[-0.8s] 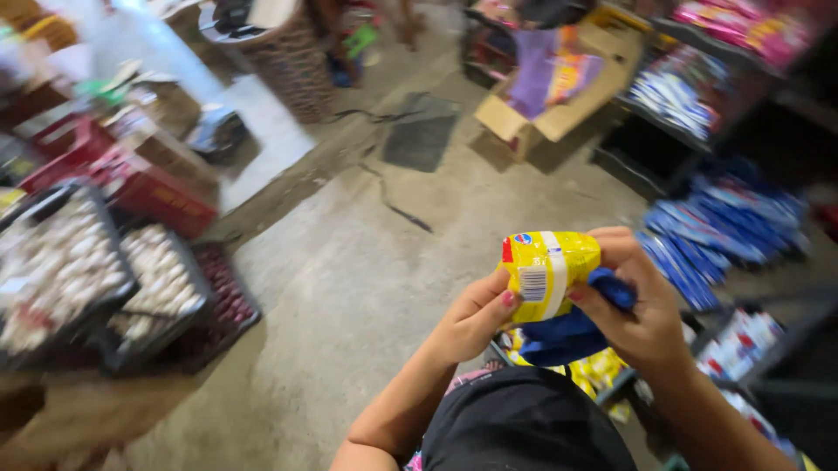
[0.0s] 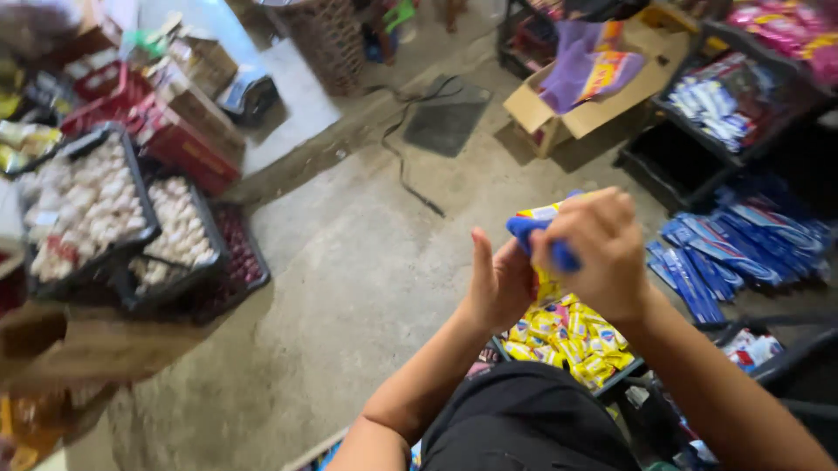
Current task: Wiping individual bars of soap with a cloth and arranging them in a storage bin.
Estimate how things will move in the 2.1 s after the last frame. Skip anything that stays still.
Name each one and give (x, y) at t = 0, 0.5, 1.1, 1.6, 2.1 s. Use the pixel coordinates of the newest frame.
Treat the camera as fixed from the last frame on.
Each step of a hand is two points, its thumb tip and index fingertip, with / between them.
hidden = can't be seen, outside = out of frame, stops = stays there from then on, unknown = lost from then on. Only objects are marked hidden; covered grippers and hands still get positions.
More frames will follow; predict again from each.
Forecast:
yellow wrapped soap pack: (545, 255) (671, 278) (722, 288) (695, 281) (705, 295)
blue cloth: (542, 241) (759, 267) (723, 386) (639, 322) (694, 358)
left hand: (468, 234)/(539, 240) (575, 221)/(685, 241) (717, 252)/(790, 277) (691, 249)/(733, 264) (712, 249)/(757, 277)
right hand: (530, 242)/(544, 239) (775, 205)/(829, 183) (758, 336)/(763, 324) (629, 319)/(644, 320) (629, 343)/(638, 340)

